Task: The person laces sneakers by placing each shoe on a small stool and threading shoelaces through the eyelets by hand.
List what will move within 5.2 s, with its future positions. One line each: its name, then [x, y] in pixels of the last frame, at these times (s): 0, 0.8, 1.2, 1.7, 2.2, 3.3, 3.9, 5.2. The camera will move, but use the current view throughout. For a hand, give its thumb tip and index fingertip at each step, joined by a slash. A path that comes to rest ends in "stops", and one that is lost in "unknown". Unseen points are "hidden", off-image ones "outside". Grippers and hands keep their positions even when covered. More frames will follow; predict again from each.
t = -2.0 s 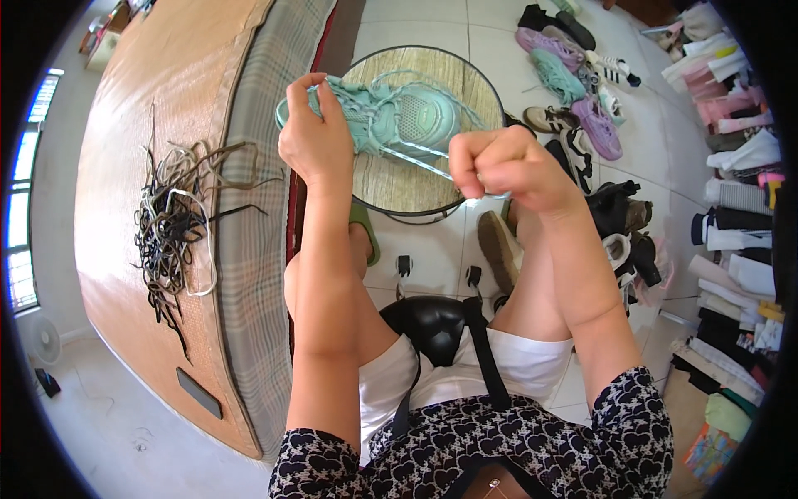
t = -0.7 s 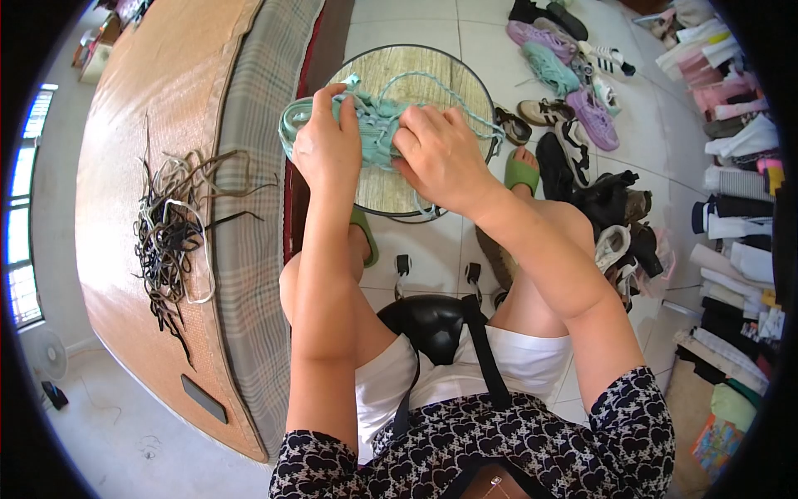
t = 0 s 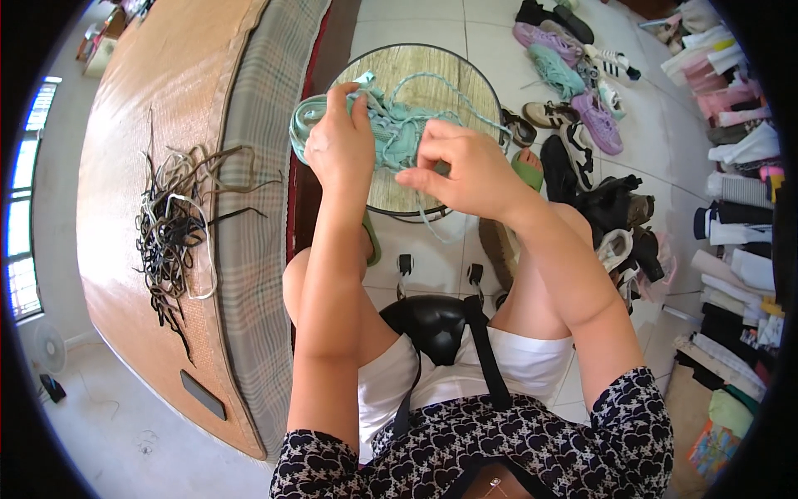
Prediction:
mint green sneaker: [384, 133] [386, 137] [385, 134] [388, 138] [388, 159] stops
mint striped shoelace: [411, 140] [419, 184] [403, 149] [425, 207] [420, 147] [433, 162] [417, 184] [464, 146]
left hand: [360, 99]/[351, 92] [362, 98]/[352, 92] [363, 99]/[353, 93] [369, 94]/[360, 86] [387, 115]/[373, 94] [361, 178]/[381, 161] [356, 180]/[368, 170] [358, 182]/[363, 172]
right hand: [399, 196]/[427, 187] [430, 279]/[464, 273] [406, 180]/[417, 176] [509, 368]/[508, 322] [434, 166]/[432, 154] [458, 151]/[463, 134] [424, 196]/[436, 177] [526, 82]/[532, 85]

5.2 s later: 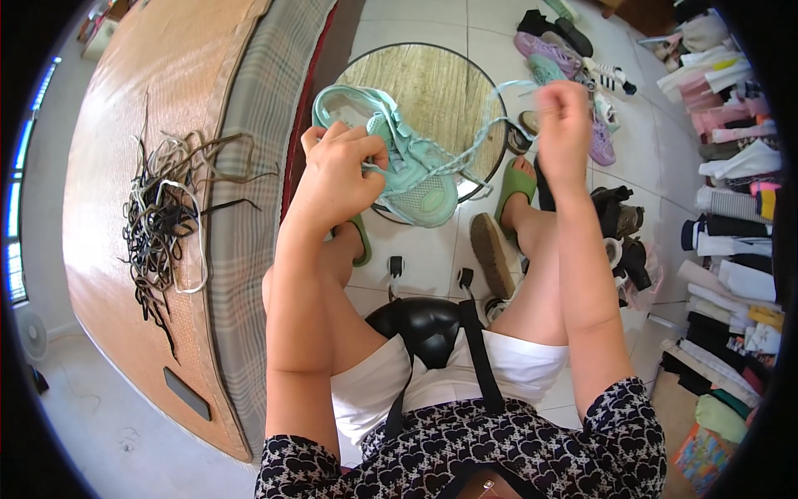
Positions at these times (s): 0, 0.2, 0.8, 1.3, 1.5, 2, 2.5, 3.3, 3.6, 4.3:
mint green sneaker: [397, 157] [398, 157] [394, 162] [394, 167] [393, 167] [395, 166] [394, 165] [394, 159] [398, 149] [401, 139]
mint striped shoelace: [474, 147] [425, 173] [440, 141] [500, 128] [458, 131] [519, 109] [475, 133] [548, 131] [548, 129] [464, 119]
left hand: [366, 176]/[372, 166] [368, 170]/[377, 167] [366, 174]/[372, 170] [360, 179]/[365, 174] [363, 177]/[370, 175] [361, 179]/[367, 176] [364, 178]/[370, 174] [365, 171]/[373, 167] [366, 159]/[372, 153] [422, 175]/[399, 139]
right hand: [540, 90]/[544, 94] [424, 186]/[437, 169] [431, 159]/[450, 147] [623, 83]/[607, 87] [477, 95]/[479, 96] [602, 70]/[598, 73] [406, 168]/[425, 155] [649, 112]/[640, 112] [648, 120]/[640, 120] [427, 153]/[434, 136]

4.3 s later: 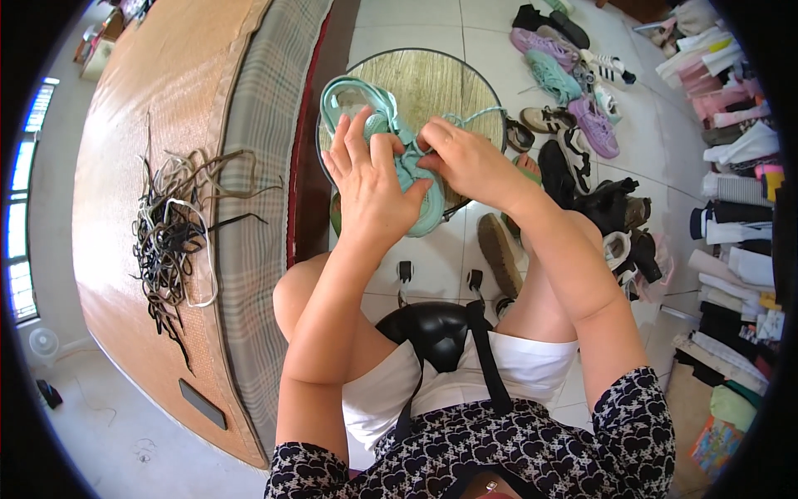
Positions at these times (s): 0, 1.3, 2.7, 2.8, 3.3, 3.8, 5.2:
mint green sneaker: [397, 147] [385, 141] [460, 89] [518, 75] [638, 267] [636, 286] [636, 286]
mint striped shoelace: [459, 122] [273, 141] [156, 226] stops
mint green sneaker: [552, 76] [552, 76] [552, 76] [552, 76] [552, 76] [552, 76] [530, 44]
left hand: [420, 182]/[394, 147] [246, 175]/[260, 179] [442, 132]/[418, 98] [494, 131]/[478, 86] [486, 170]/[499, 145] [474, 141]/[484, 124] [464, 96]/[457, 53]
right hand: [423, 159]/[428, 142] [464, 133]/[457, 123] [464, 98]/[489, 97] [529, 81]/[549, 85] [639, 273]/[636, 284] [612, 193]/[618, 187] [561, 43]/[544, 44]

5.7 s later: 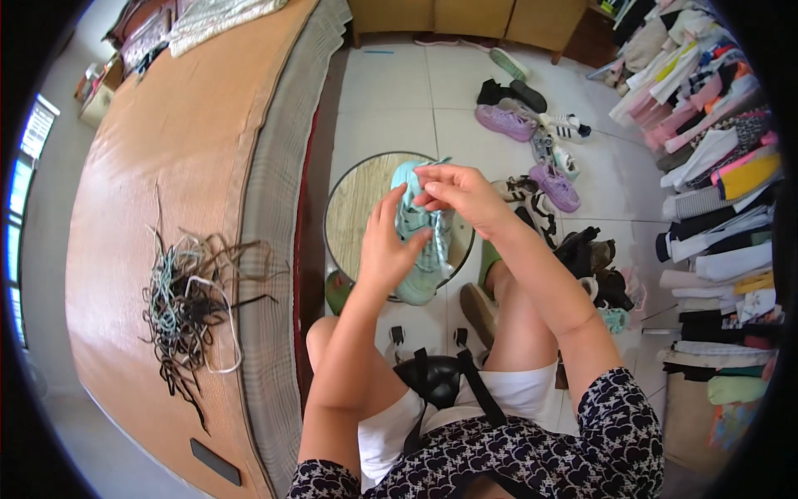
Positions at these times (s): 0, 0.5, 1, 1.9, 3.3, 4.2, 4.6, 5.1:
mint green sneaker: [420, 232] [407, 235] [406, 235] [412, 234] [427, 223] [415, 230] [402, 240] [405, 242]
mint striped shoelace: [434, 225] [413, 225] [402, 223] [413, 215] [405, 205] [404, 223] [410, 229] [401, 224]
left hand: [425, 229]/[398, 183] [401, 222]/[403, 211] [394, 205]/[389, 200] [400, 221]/[401, 209] [366, 211]/[358, 186] [401, 233]/[393, 224] [378, 229]/[373, 221] [383, 232]/[381, 225]
right hand: [427, 180]/[413, 180] [420, 216]/[415, 202] [417, 226]/[417, 210] [421, 214]/[424, 211] [480, 180]/[482, 183] [409, 237]/[412, 223] [427, 222]/[426, 220] [412, 230]/[419, 230]

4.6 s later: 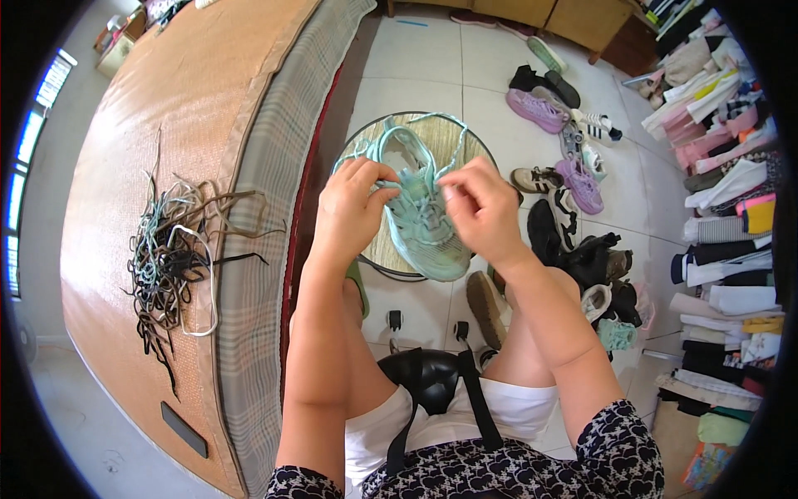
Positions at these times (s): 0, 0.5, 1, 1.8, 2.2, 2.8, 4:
mint striped shoelace: [426, 197] [416, 191] [419, 193] [431, 187] [433, 190] [427, 189] [466, 173]
left hand: [391, 191]/[386, 180] [396, 195]/[395, 186] [394, 196]/[397, 185] [393, 185]/[391, 174] [389, 191]/[385, 179] [395, 194]/[388, 181] [400, 205]/[390, 185]
right hand: [449, 189]/[449, 186] [430, 197]/[438, 197] [436, 196]/[440, 195] [465, 182]/[466, 190] [459, 179]/[469, 163] [452, 192]/[461, 196] [554, 118]/[527, 114]

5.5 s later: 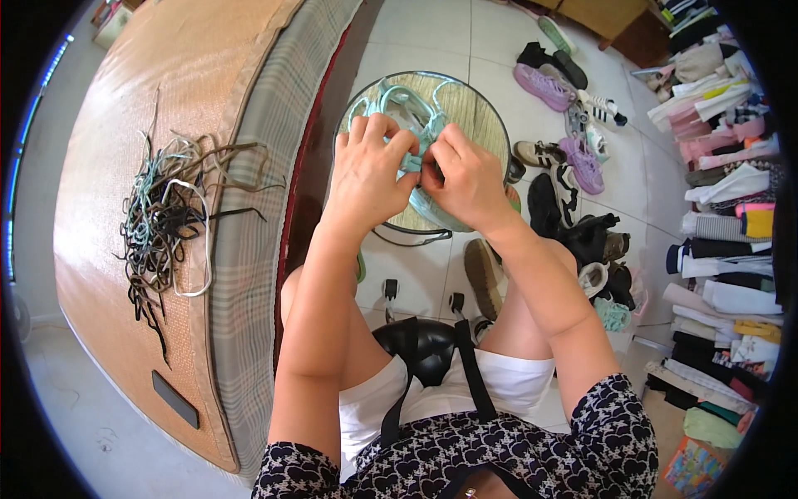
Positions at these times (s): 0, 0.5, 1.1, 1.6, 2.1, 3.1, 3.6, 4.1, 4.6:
mint green sneaker: [420, 160] [437, 154] [430, 163] [431, 167] [430, 168] [421, 168] [422, 172] [424, 173] [429, 176]
mint striped shoelace: [416, 162] [414, 148] [419, 163] [411, 168] [426, 158] [417, 163] [417, 164] [466, 163] [450, 196]
left hand: [410, 172]/[409, 153] [396, 158]/[416, 129] [412, 166]/[413, 156] [406, 172]/[403, 158] [401, 171]/[395, 156] [399, 171]/[396, 160] [403, 174]/[397, 156] [392, 171]/[383, 157] [406, 159]/[414, 135]
right hand: [429, 164]/[435, 160] [440, 152]/[448, 150] [434, 165]/[441, 162] [431, 170]/[429, 155] [466, 142]/[468, 123] [436, 156]/[438, 154] [430, 164]/[432, 144] [557, 104]/[561, 109] [434, 190]/[442, 188]

